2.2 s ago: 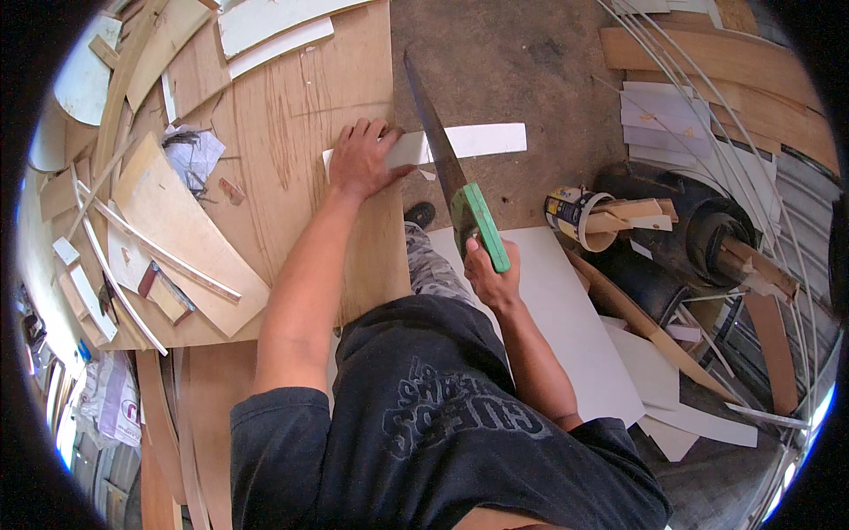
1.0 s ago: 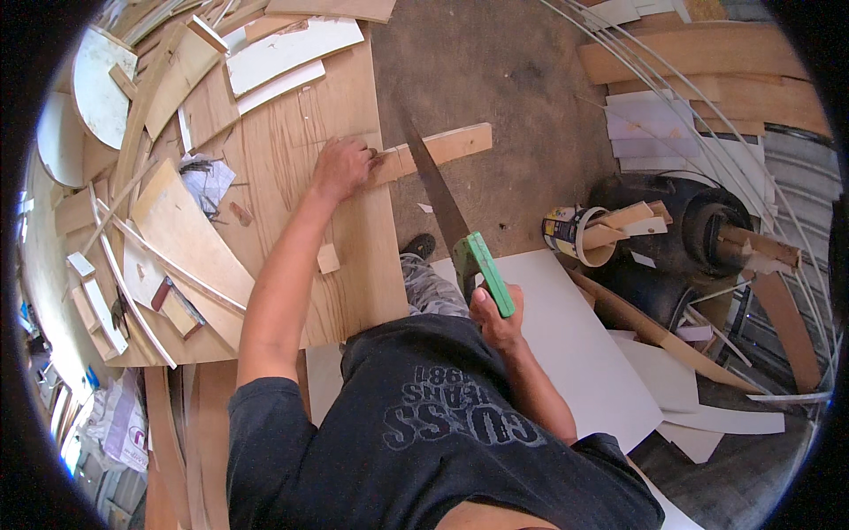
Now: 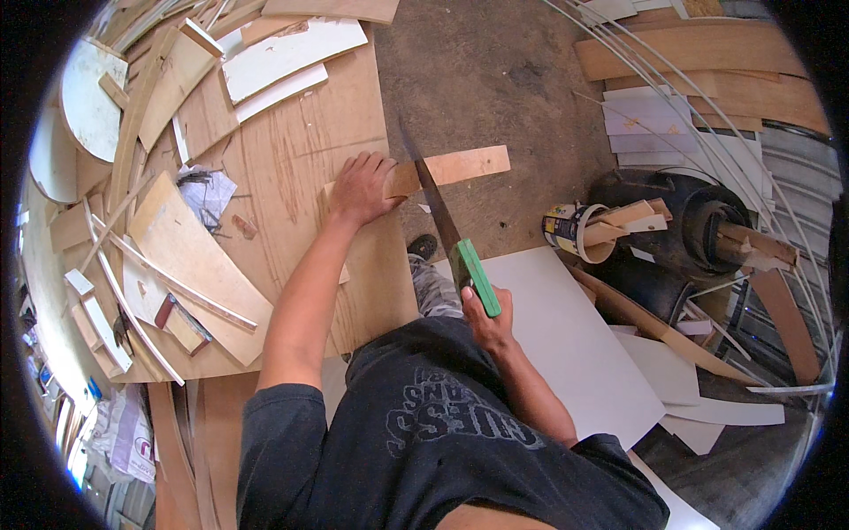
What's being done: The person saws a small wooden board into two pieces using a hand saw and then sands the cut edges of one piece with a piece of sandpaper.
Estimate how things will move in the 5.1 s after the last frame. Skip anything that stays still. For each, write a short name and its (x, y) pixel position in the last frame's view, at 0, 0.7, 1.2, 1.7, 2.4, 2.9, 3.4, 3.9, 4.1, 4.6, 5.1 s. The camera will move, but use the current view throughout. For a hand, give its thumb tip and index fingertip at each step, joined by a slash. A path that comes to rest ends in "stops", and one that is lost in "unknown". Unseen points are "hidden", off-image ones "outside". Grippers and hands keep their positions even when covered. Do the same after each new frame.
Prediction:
hand saw with green handle: (451, 236) (456, 221) (463, 219) (462, 226) (452, 208) (448, 198) (452, 216) (456, 216) (448, 203) (454, 218) (459, 223)
right hand: (462, 288)/(468, 306) (470, 241)/(473, 268) (482, 240)/(486, 270) (481, 244)/(485, 277) (462, 238)/(467, 264) (448, 217)/(459, 236) (463, 247)/(468, 268) (467, 249)/(469, 266) (455, 241)/(460, 257) (464, 262)/(470, 274) (471, 270)/(475, 289)

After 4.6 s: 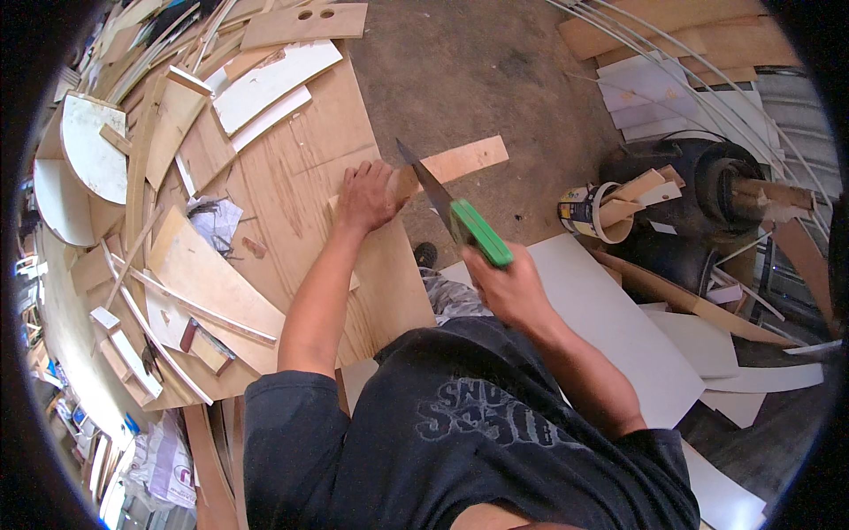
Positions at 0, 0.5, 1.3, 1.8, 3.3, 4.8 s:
hand saw with green handle: (448, 209) (454, 213) (454, 218) (462, 225) (442, 186) (461, 218)
right hand: (463, 252)/(473, 264) (472, 258)/(480, 278) (474, 259)/(481, 280) (476, 265)/(484, 281) (456, 229)/(464, 242) (477, 263)/(482, 274)

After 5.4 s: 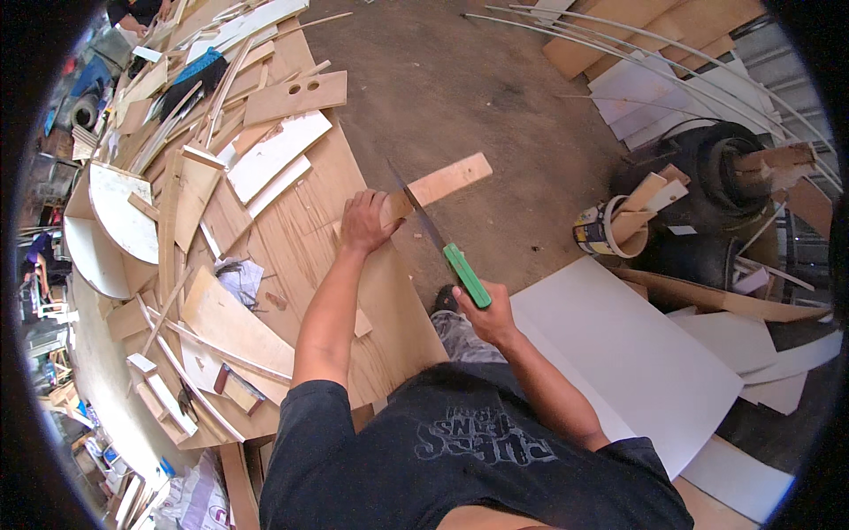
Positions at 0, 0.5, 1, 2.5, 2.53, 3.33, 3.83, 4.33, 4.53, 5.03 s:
hand saw with green handle: (440, 244) (442, 245) (446, 250) (458, 254) (459, 253) (453, 246) (445, 225) (430, 198) (423, 188) (429, 200)
small white-faced wooden board: (403, 200) (399, 190) (397, 187) (394, 179) (394, 178) (399, 184) (401, 186) stops
left hand: (403, 223)/(384, 193) (400, 214)/(379, 186) (399, 209)/(379, 188) (397, 198)/(375, 177) (397, 199)/(375, 176) (401, 201)/(381, 178) (404, 203)/(382, 179) stops
right hand: (453, 291)/(463, 296) (460, 302)/(466, 306) (464, 308)/(468, 309) (483, 312)/(486, 313) (483, 312)/(486, 314) (473, 298)/(480, 304) (467, 284)/(472, 288) (453, 253)/(460, 262) (446, 239)/(455, 251) (448, 252)/(455, 260)

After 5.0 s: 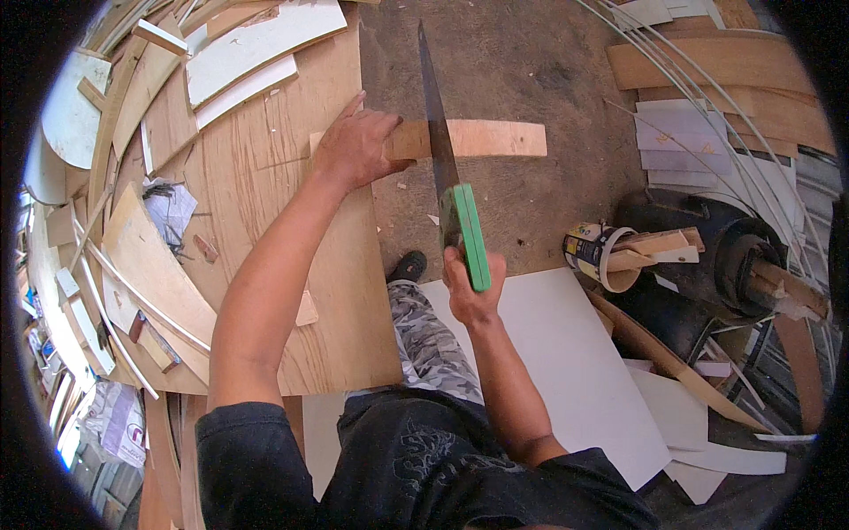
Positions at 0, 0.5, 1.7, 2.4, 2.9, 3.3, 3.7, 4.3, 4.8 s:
hand saw with green handle: (446, 170) (444, 167) (444, 152) (447, 187) (443, 153) (443, 154) (445, 168) (440, 136) (442, 138)
small white-faced wooden board: (415, 139) (415, 132) (416, 125) (414, 127) (416, 125) (414, 122) (414, 120) (415, 123) (415, 116)
left hand: (408, 162)/(394, 123) (408, 156)/(394, 119) (408, 152)/(397, 112) (405, 151)/(396, 111) (407, 148)/(396, 106) (406, 145)/(396, 104) (406, 142)/(396, 103) (406, 142)/(398, 102) (404, 137)/(395, 96)
right hand: (447, 248)/(450, 262) (442, 258)/(449, 272) (445, 243)/(455, 260) (450, 266)/(454, 281) (445, 246)/(450, 260) (444, 247)/(450, 258) (443, 257)/(449, 268) (438, 224)/(443, 242) (435, 226)/(441, 240)

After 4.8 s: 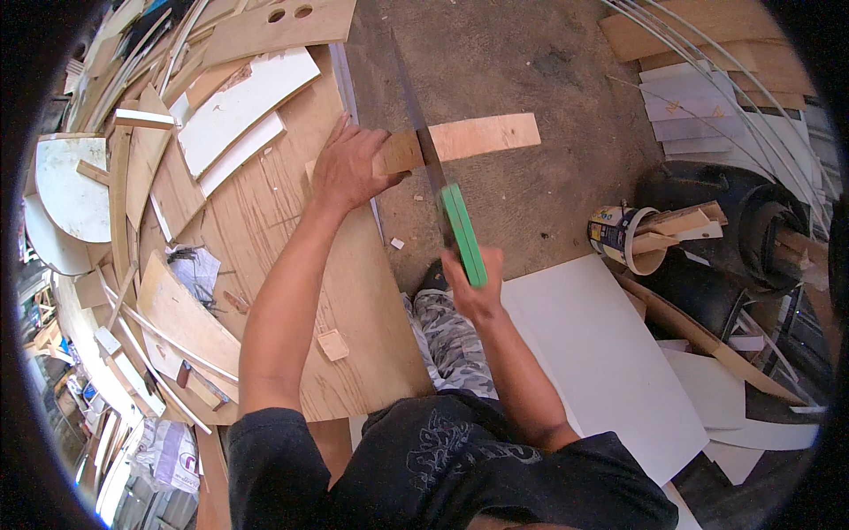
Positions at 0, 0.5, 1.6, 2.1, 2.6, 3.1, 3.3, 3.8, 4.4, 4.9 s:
hand saw with green handle: (436, 172) (447, 216) (429, 158) (471, 276) (560, 272) (471, 319) (406, 337) (310, 272) (283, 312) (283, 312)
small white-faced wooden board: (409, 150) (404, 145) (405, 145) (417, 164) (410, 165) (268, 277) (222, 300) (203, 346) (223, 409) (222, 419)
left hand: (402, 173)/(385, 134) (398, 169)/(380, 133) (397, 174)/(383, 136) (402, 181)/(394, 143) (385, 214)/(360, 168) (259, 346)/(254, 319) (233, 367)/(229, 336) (218, 393)/(229, 378) (236, 423)/(208, 386) (244, 438)/(216, 404)
right hand: (443, 260)/(451, 271) (449, 292)/(459, 300) (436, 246)/(447, 260) (481, 370)/(488, 376) (542, 379)/(540, 382) (473, 403)/(481, 402) (403, 397)/(416, 394) (329, 360)/(322, 340) (272, 411)/(216, 388) (292, 428)/(257, 387)

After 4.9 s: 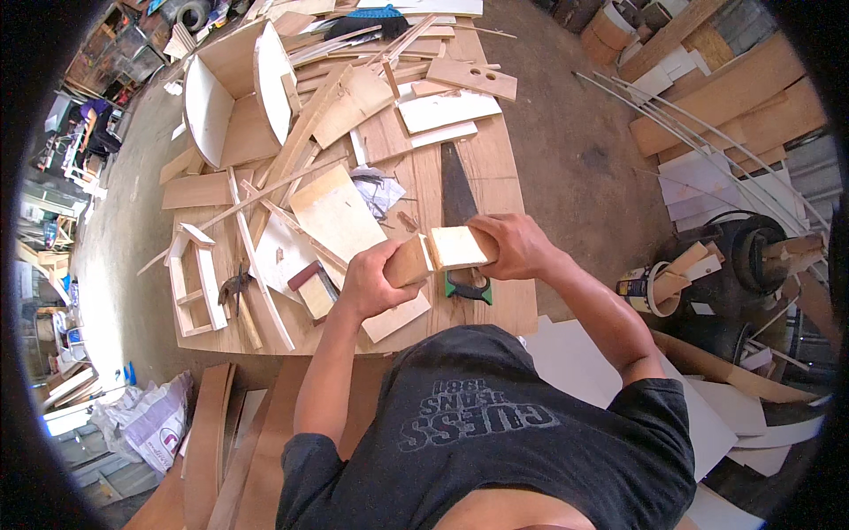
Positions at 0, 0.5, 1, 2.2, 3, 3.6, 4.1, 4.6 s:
small white-faced wooden board: (405, 264) (421, 258) (382, 285) (273, 321) (274, 327) (282, 333) (283, 333) (254, 329)
plain wooden board piece: (464, 246) (473, 246) (492, 218) (398, 233) stops
left hand: (417, 287)/(407, 249) (438, 279)/(427, 238) (374, 265)/(386, 238) (269, 298)/(296, 306) (274, 306)/(295, 312) (280, 314)/(301, 320) (282, 310)/(304, 314) (250, 307)/(274, 315)
right hand: (480, 271)/(472, 228) (484, 271)/(474, 231) (484, 238)/(485, 211) (280, 286)/(279, 276) (285, 292)/(291, 287) (293, 295)/(293, 296) (290, 293)/(290, 284) (269, 283)/(264, 271)

